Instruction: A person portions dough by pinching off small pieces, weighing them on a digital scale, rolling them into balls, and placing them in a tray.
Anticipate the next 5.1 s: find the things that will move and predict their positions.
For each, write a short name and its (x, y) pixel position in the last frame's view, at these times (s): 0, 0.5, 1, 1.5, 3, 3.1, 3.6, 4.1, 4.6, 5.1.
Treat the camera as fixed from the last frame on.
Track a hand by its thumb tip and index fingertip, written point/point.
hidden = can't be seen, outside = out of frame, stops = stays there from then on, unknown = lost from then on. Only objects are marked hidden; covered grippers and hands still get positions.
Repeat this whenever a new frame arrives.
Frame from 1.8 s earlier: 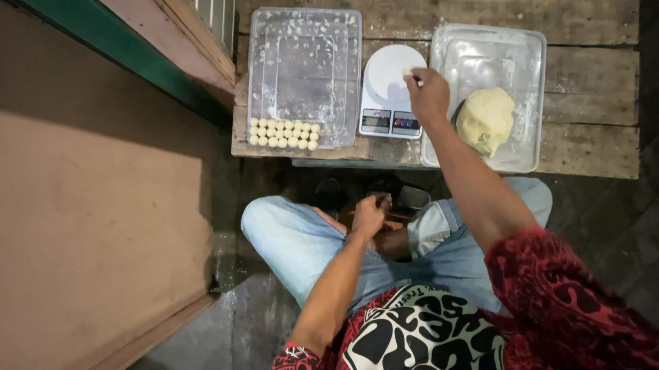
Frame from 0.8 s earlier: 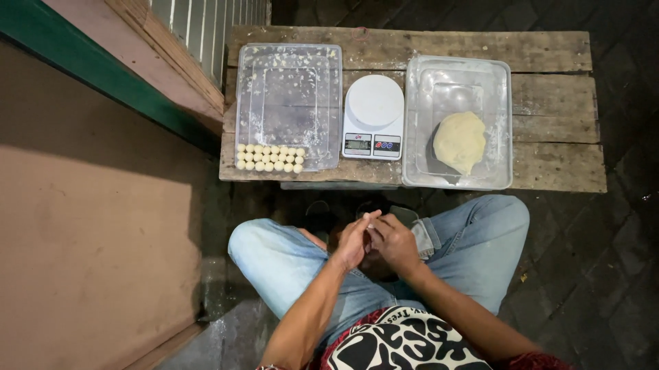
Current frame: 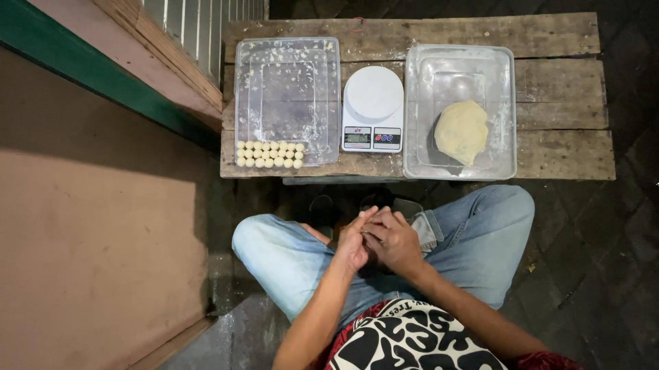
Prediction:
small dough ball: hidden hidden hidden hidden (263, 162) (246, 148) (239, 136) stops
left hand: (365, 211)/(377, 206) (342, 206)/(372, 183) (359, 227)/(382, 203) (358, 222)/(361, 219) (267, 163)/(266, 160) (252, 150)/(243, 144) (247, 137)/(239, 134) (238, 149)/(232, 136) (238, 152)/(236, 135) (332, 180)/(332, 162)
right hand: (362, 232)/(361, 228) (339, 270)/(337, 209) (348, 261)/(336, 215) (344, 256)/(333, 213) (391, 219)/(386, 203) (386, 219)/(383, 203) (389, 214)/(385, 201) (388, 215)/(386, 201) (389, 215)/(388, 201) (462, 178)/(472, 171)

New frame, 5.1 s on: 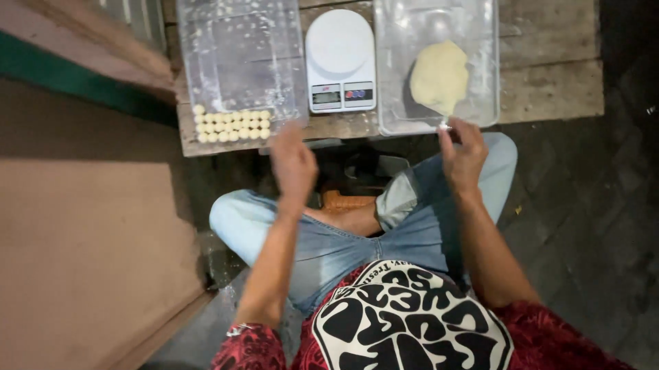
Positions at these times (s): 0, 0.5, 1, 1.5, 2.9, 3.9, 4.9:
small dough ball: hidden hidden hidden (460, 110) (486, 101) (532, 87) (526, 75)
left hand: (302, 145)/(298, 126) (405, 156)/(417, 128) (416, 146)/(427, 125) (416, 144)/(426, 125) (420, 122)/(423, 112) (416, 128)/(421, 108) (397, 164)/(377, 180)
right hand: (439, 129)/(450, 120) (439, 110)/(459, 105) (450, 107)/(462, 101) (459, 107)/(468, 103) (496, 105)/(500, 102) (533, 93)/(541, 97) (532, 79)/(540, 83)

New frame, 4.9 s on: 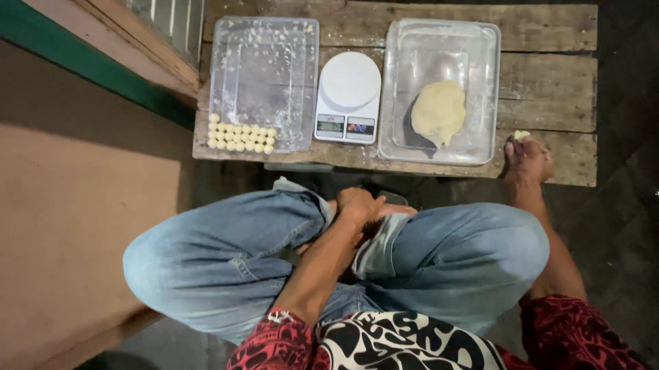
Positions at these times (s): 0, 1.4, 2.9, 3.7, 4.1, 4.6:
left hand: (385, 197)/(364, 210) (385, 190)/(385, 172) (359, 111)/(367, 77) (349, 96)/(379, 83) (361, 132)/(383, 103) (345, 146)/(356, 104)
right hand: (525, 139)/(534, 144) (508, 152)/(517, 146) (348, 123)/(346, 77) (350, 137)/(355, 93) (343, 147)/(346, 105) (362, 144)/(363, 105)

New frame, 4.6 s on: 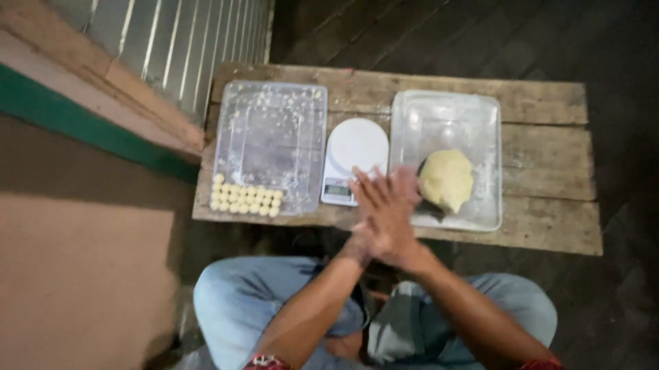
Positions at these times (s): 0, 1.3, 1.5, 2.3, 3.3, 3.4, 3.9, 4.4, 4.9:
small dough piece: hidden hidden hidden hidden hidden hidden (471, 192) (433, 185) (396, 162)
left hand: (360, 222)/(370, 177) (225, 173)/(218, 174) (223, 176)/(218, 174) (229, 175)/(219, 164) (417, 229)/(424, 219) (419, 228)/(423, 222) (421, 230)/(426, 224) (435, 194)/(427, 173) (379, 146)/(378, 137)
right hand: (376, 218)/(377, 178) (439, 176)/(432, 161) (437, 178)/(431, 162) (508, 186)/(506, 181) (451, 197)/(456, 194) (453, 196)/(458, 192) (465, 189)/(472, 185) (465, 175)/(448, 167) (477, 170)/(456, 165)

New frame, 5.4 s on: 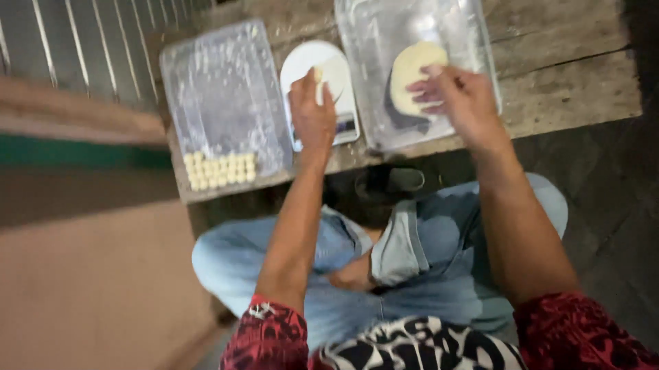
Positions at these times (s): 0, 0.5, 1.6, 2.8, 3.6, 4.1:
left hand: (326, 91)/(315, 75) (389, 214)/(387, 205) (391, 208)/(393, 202) (368, 123)/(361, 109) (323, 80)/(319, 75) (325, 83)/(322, 78)
right hand: (429, 72)/(417, 77) (413, 101)/(417, 89) (448, 109)/(462, 97) (382, 107)/(372, 112) (383, 101)/(378, 102) (374, 114)/(377, 101)

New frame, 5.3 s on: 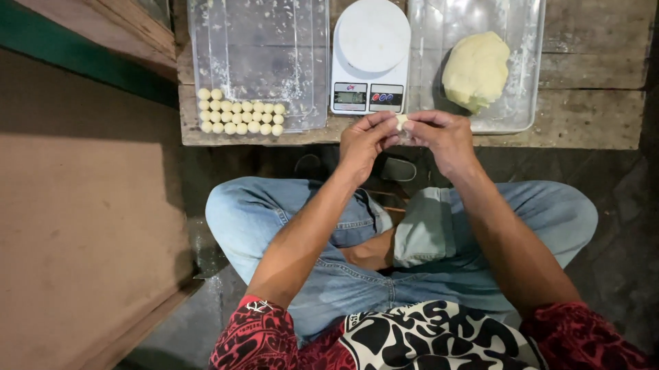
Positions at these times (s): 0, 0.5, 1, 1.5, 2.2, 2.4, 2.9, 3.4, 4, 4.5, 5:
small dough piece: (401, 121) (399, 118) hidden hidden hidden hidden hidden hidden (219, 84) (223, 91) (223, 90)
left hand: (395, 121)/(392, 113) (390, 115)/(392, 117) (375, 113)/(387, 102) (380, 112)/(397, 97) (371, 120)/(403, 89) (403, 141)/(411, 129) (375, 188)/(362, 124) (369, 141)/(369, 133) (223, 87)/(217, 78) (221, 94)/(222, 85) (228, 90)/(222, 85)
right hand: (405, 124)/(409, 115) (402, 123)/(408, 113) (375, 135)/(378, 127) (375, 174)/(369, 112) (365, 195)/(357, 134) (389, 165)/(388, 101) (383, 168)/(383, 107) (409, 129)/(418, 75) (444, 114)/(448, 91) (441, 116)/(440, 99) (448, 111)/(447, 99)

